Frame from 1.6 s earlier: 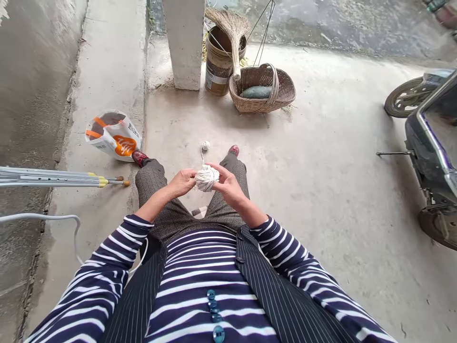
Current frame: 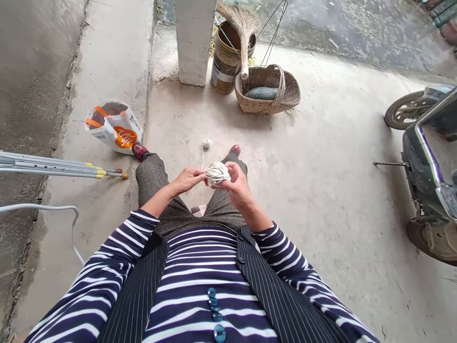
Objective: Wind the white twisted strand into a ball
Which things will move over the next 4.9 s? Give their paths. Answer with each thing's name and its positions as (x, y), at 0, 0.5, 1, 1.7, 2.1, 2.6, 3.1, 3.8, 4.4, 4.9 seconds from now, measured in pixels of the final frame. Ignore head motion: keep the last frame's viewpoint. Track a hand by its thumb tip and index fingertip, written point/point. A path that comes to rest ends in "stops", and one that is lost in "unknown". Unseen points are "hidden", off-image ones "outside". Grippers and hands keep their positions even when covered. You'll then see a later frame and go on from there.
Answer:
large ball of white twisted strand: (217, 174) (262, 139) (275, 144) (249, 143) (224, 164) (215, 177) (271, 167) (398, 146) (405, 133) outside
left hand: (210, 176)/(207, 185) (200, 180)/(198, 187) (190, 167)/(194, 166) (221, 172)/(219, 182) (210, 170)/(207, 178) (209, 167)/(211, 169) (193, 169)/(194, 174) (179, 154)/(180, 157) (159, 145)/(165, 143) (147, 143)/(150, 141)
right hand: (214, 184)/(224, 169) (257, 147)/(270, 138) (264, 156)/(290, 136) (243, 150)/(260, 141) (222, 171)/(227, 160) (215, 189)/(216, 165) (265, 181)/(276, 157) (377, 172)/(412, 135) (379, 162)/(416, 124) outside

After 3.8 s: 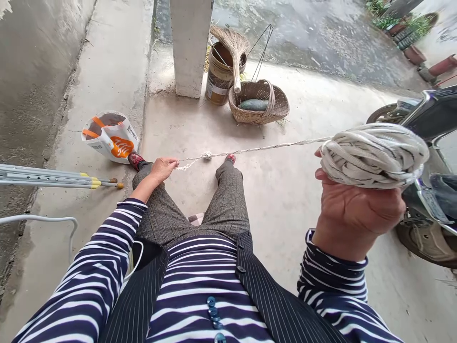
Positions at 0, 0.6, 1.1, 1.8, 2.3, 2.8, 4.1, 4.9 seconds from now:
large ball of white twisted strand: (373, 156) (379, 145) (446, 147) (259, 145) (239, 158) (251, 146) hidden (213, 190)
left hand: (177, 163)/(178, 166) (158, 155)/(164, 152) (146, 152)/(148, 150) (193, 148)/(197, 145) (234, 160)/(237, 154) (228, 183)/(222, 193) (215, 187)/(210, 195) (207, 174)/(202, 183)
right hand: (357, 179)/(384, 147) (360, 170)/(386, 137) outside (254, 157)/(266, 137) (239, 165)/(242, 150) (243, 155)/(254, 144) unknown

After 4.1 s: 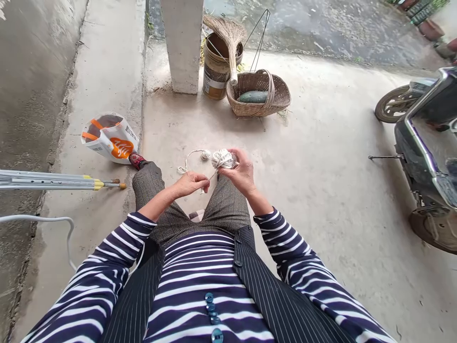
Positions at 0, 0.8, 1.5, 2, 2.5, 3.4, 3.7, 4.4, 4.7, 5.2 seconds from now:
large ball of white twisted strand: hidden (211, 187) (213, 186) (215, 196) (219, 192) (212, 193) (207, 194) (225, 169) (227, 156) (208, 180)
left hand: (212, 183)/(207, 191) (203, 170)/(199, 180) (206, 178)/(205, 184) (192, 170)/(192, 172) (218, 189)/(222, 182) (179, 161)/(183, 163) (194, 175)/(199, 173) (204, 190)/(207, 197) (202, 199)/(200, 210) (197, 176)/(192, 189)

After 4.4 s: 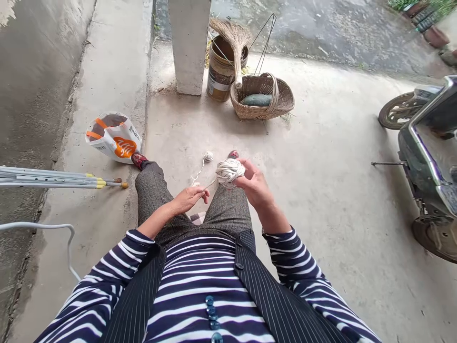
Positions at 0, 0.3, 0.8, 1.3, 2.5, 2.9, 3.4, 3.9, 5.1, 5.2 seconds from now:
large ball of white twisted strand: (230, 172) (232, 159) (211, 182) (208, 190) (243, 174) (269, 167) (229, 170) (254, 167) (314, 189) (264, 176)
small ball of white twisted strand: (208, 156) (208, 156) (208, 156) (208, 156) (208, 156) (208, 156) (208, 156) (208, 156) (205, 165) (205, 166)
left hand: (207, 193)/(209, 200) (205, 202)/(202, 212) (201, 179)/(195, 191) (209, 178)/(206, 186) (195, 175)/(195, 173) (180, 169)/(177, 174) (208, 172)/(212, 164) (211, 179)/(207, 186) unknown
right hand: (229, 179)/(232, 166) (227, 166)/(237, 156) (214, 190)/(213, 177) (210, 202)/(212, 182) (244, 186)/(249, 164) (271, 177)/(268, 158) (230, 177)/(233, 162) (256, 178)/(253, 158) (313, 195)/(293, 160) (273, 185)/(261, 158)

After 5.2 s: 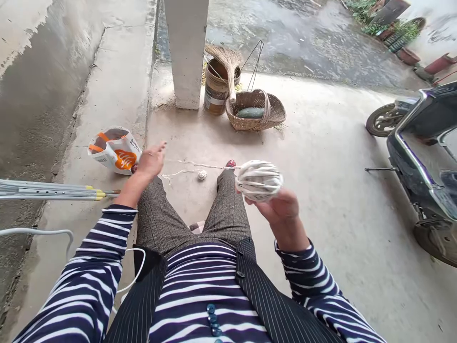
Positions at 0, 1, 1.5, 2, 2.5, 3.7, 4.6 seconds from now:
large ball of white twisted strand: (258, 181) (223, 181) (227, 175) (211, 192) (208, 193) (207, 200) (229, 173)
right hand: (265, 189)/(254, 165) (228, 193)/(224, 169) (224, 181)/(231, 170) (213, 200)/(211, 187) (212, 203)/(213, 183) (208, 211)/(211, 194) (223, 180)/(235, 168)

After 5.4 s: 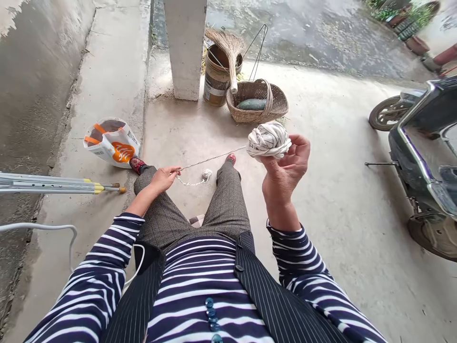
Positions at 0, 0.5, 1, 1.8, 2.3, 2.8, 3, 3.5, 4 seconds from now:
large ball of white twisted strand: (268, 141) (321, 137) (233, 151) (217, 174) (209, 185) (227, 166) (224, 169) (210, 185) (211, 181)
left hand: (178, 173)/(182, 175) (165, 165)/(168, 163) (202, 168)/(203, 154) (208, 171)/(205, 179) (205, 176)/(207, 180) (206, 191)/(201, 201) (206, 191)/(201, 201) (208, 173)/(209, 176) (203, 176)/(204, 181)
right hand: (260, 152)/(284, 136) (296, 149)/(335, 134) (228, 158)/(245, 146) (219, 183)/(223, 171) (210, 195)/(210, 171) (221, 171)/(231, 159) (220, 176)/(227, 163) (212, 195)/(211, 178) (212, 193)/(216, 171)

